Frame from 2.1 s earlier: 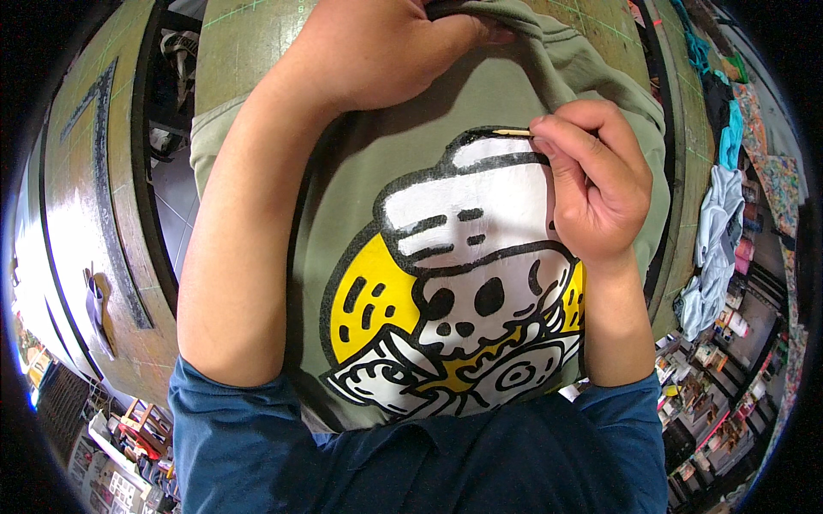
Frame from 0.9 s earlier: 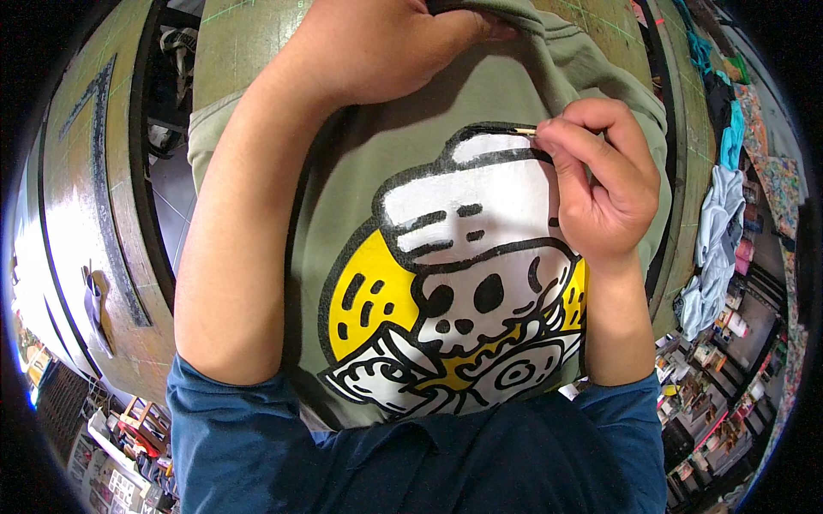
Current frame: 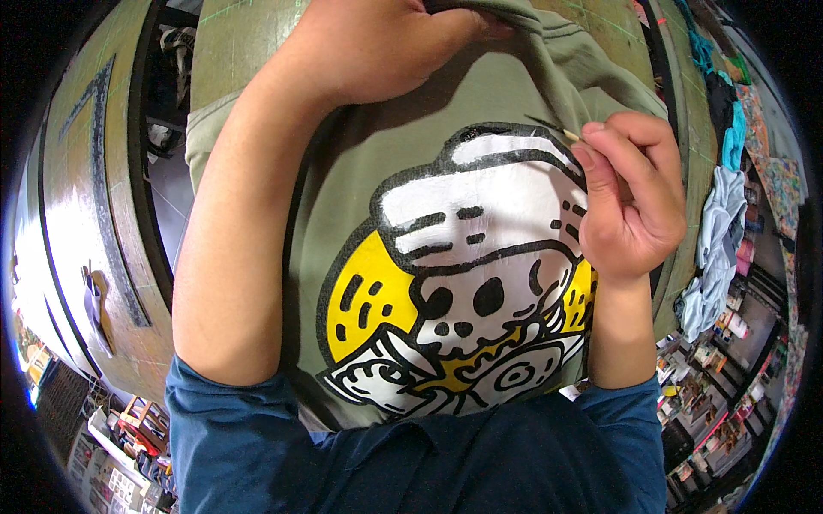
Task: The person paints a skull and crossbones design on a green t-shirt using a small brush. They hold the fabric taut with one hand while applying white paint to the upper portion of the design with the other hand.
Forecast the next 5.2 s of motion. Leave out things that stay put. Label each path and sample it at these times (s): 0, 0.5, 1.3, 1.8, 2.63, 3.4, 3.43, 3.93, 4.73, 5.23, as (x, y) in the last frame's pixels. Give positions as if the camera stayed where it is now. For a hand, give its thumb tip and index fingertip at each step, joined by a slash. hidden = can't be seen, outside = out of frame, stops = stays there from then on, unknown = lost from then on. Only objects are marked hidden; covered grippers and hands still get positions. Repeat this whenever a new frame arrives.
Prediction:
small paintbrush: (572, 136) (556, 135) (558, 137) (549, 134) (535, 136) (529, 143) (529, 143) (545, 135) (540, 141) (541, 144)
left hand: (481, 35)/(504, 37) (486, 36)/(504, 37) (497, 32)/(521, 33) (499, 31)/(512, 33) (494, 33)/(525, 31) (503, 36)/(537, 32) (502, 36)/(535, 31) (495, 34)/(537, 29) (492, 44)/(527, 42) (474, 38)/(500, 26)
right hand: (572, 144)/(577, 125) (570, 142)/(562, 123) (571, 143)/(560, 122) (562, 140)/(553, 121) (565, 151)/(540, 121) (560, 154)/(537, 128) (560, 152)/(537, 125) (571, 146)/(548, 117) (568, 160)/(550, 124) (564, 168)/(549, 128)

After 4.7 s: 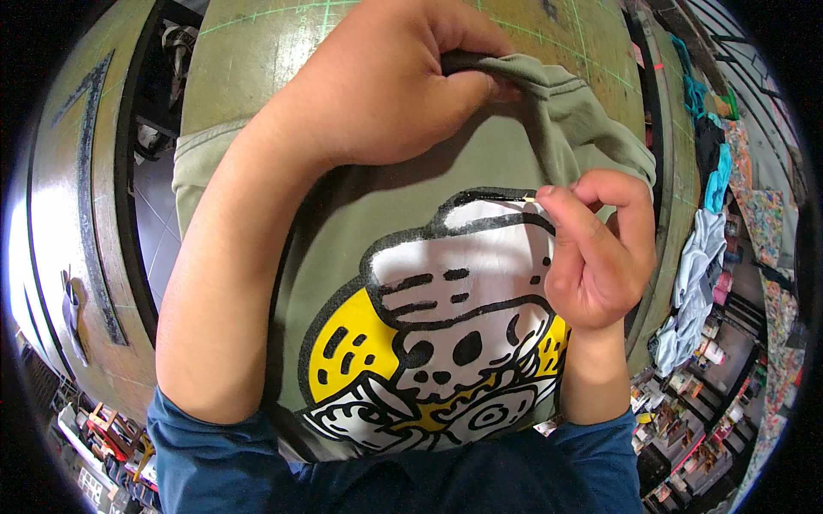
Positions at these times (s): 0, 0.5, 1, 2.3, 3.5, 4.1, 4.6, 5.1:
small paintbrush: (530, 199) (530, 202) (530, 202) (523, 198) (505, 203) (547, 197) (536, 198) (533, 199)
left hand: (495, 100)/(529, 98) (476, 89)/(503, 77) (466, 90)/(489, 79) (498, 104)/(526, 97) (517, 93)/(547, 91) (512, 96)/(541, 88) (507, 98)/(533, 96) (501, 96)/(528, 95)
right hand: (555, 217)/(542, 185) (550, 225)/(541, 189) (552, 224)/(542, 189) (549, 213)/(533, 187) (527, 221)/(514, 189) (567, 212)/(556, 182) (563, 222)/(546, 184) (558, 224)/(543, 184)

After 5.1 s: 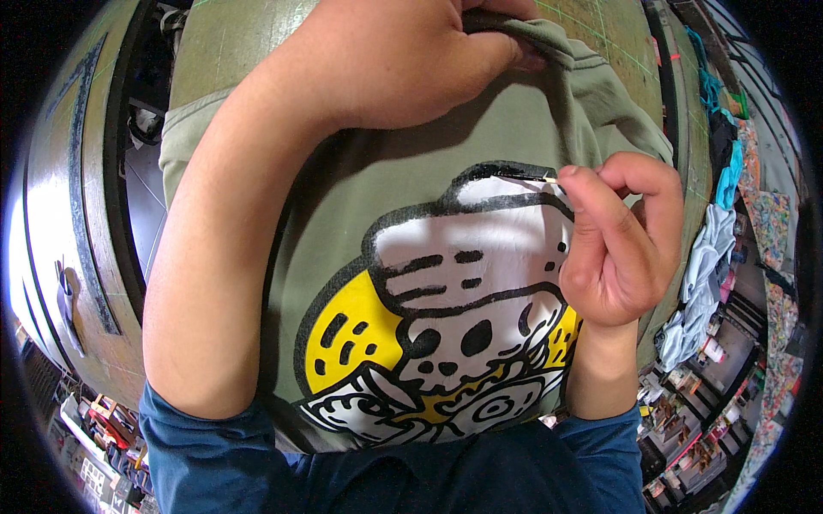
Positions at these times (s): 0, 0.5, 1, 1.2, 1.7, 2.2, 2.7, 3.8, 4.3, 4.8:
small paintbrush: (552, 180) (552, 181) (554, 179) (557, 178) (554, 177) (551, 179) (545, 179) (555, 178) (571, 180) (553, 179)
left hand: (523, 64)/(551, 67) (525, 61)/(554, 62) (519, 64)/(553, 64) (529, 65)/(558, 67) (525, 66)/(552, 64) (519, 64)/(552, 65) (519, 64)/(553, 63) (519, 60)/(557, 65) (516, 64)/(549, 69) (506, 64)/(533, 66)
right hand: (577, 208)/(564, 163) (575, 212)/(564, 163) (578, 209)/(568, 165) (582, 207)/(570, 163) (580, 208)/(567, 164) (578, 203)/(564, 164) (570, 205)/(560, 163) (578, 207)/(568, 163) (590, 210)/(585, 166) (577, 199)/(575, 165)

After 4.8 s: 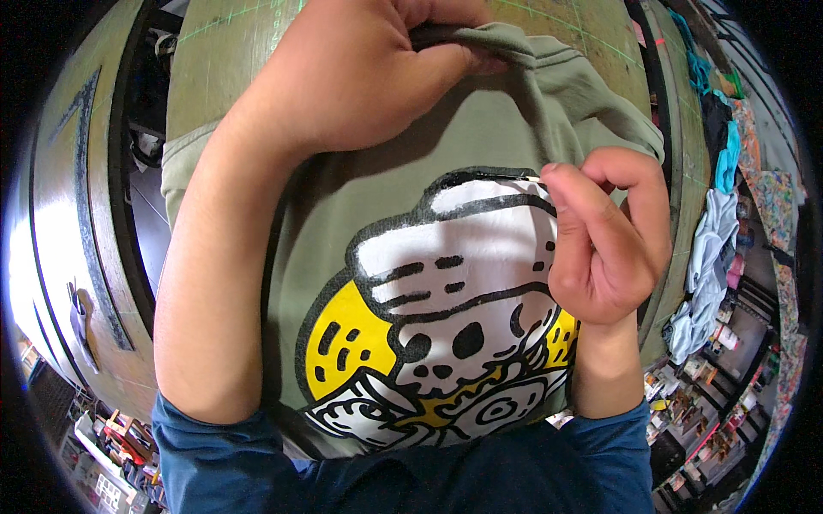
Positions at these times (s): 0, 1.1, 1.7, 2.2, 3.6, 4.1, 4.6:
green t-shirt with skull print: (437, 285) (447, 315) (446, 314) (443, 312) (438, 311) stops
small paintbrush: (534, 179) (517, 245) (530, 245) (523, 247) (522, 247) (551, 235) (536, 237)
left hand: (474, 70)/(502, 68) (429, 49)/(491, 18) (431, 51)/(497, 15) (432, 61)/(484, 25) (448, 72)/(483, 50) (456, 69)/(486, 51) (474, 66)/(501, 53)
right hand: (561, 197)/(552, 163) (523, 272)/(534, 238) (531, 271)/(540, 238) (531, 273)/(533, 239) (537, 266)/(525, 238) (552, 261)/(557, 221) (542, 260)/(543, 223)

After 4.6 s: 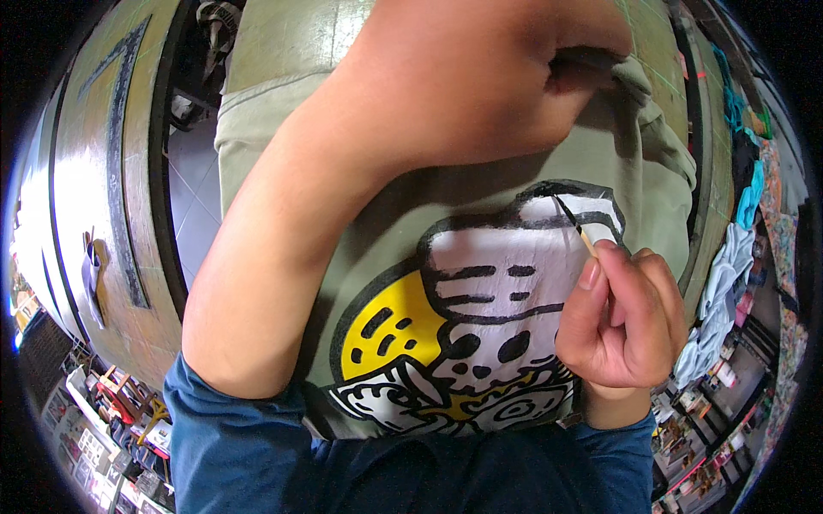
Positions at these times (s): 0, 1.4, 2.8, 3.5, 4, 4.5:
green t-shirt with skull print: (495, 293) (495, 293) (489, 262) (487, 274) stops
small paintbrush: (586, 240) (570, 245) (603, 147) (579, 179) (562, 171) (570, 174)
left hand: (560, 79)/(587, 73) (579, 78)/(613, 72) (526, 80)/(540, 62) (555, 76)/(557, 73) (565, 78)/(566, 69) (555, 75)/(562, 63)
right hand: (587, 263)/(597, 228) (573, 268)/(580, 233) (616, 147)/(602, 150) (594, 172)/(605, 178) (578, 169)/(587, 171) (582, 174)/(590, 175)

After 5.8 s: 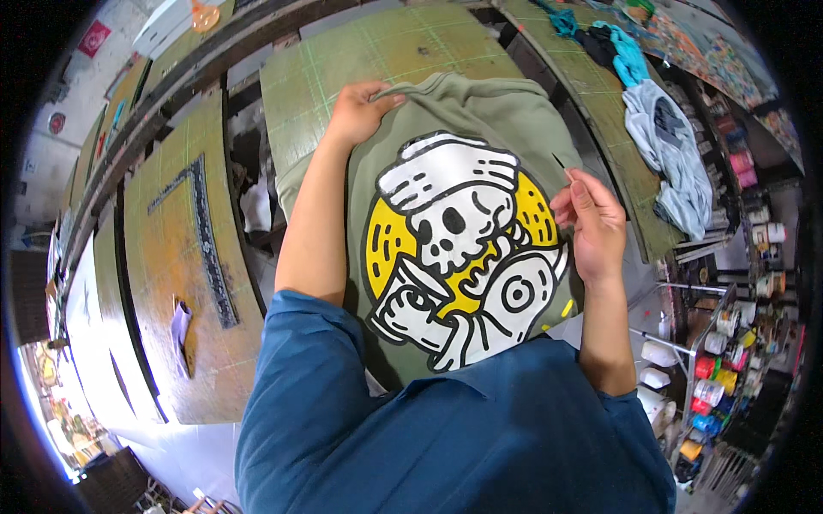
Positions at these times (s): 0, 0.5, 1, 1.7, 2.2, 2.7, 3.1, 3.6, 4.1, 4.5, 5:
small paintbrush: (567, 172) (547, 142) (472, 116) (461, 118) (447, 122) (447, 124) (447, 126) (450, 125) (452, 125) (455, 124) (446, 126)
left hand: (399, 99)/(397, 97) (394, 86)/(398, 79) (414, 103)/(417, 106) (412, 91)/(420, 93) (412, 91)/(421, 88) (413, 91)/(424, 87) (413, 93)/(423, 88) (413, 93)/(423, 91) stops
right hand: (575, 182)/(559, 169) (549, 152)/(536, 140) (470, 128)/(466, 114) (465, 120)/(457, 110) (454, 121)/(445, 113) (455, 124)/(446, 116) (457, 126)/(445, 117) (462, 130)/(449, 118) (461, 130)/(450, 118) (462, 130)/(451, 120) (454, 131)/(447, 120)

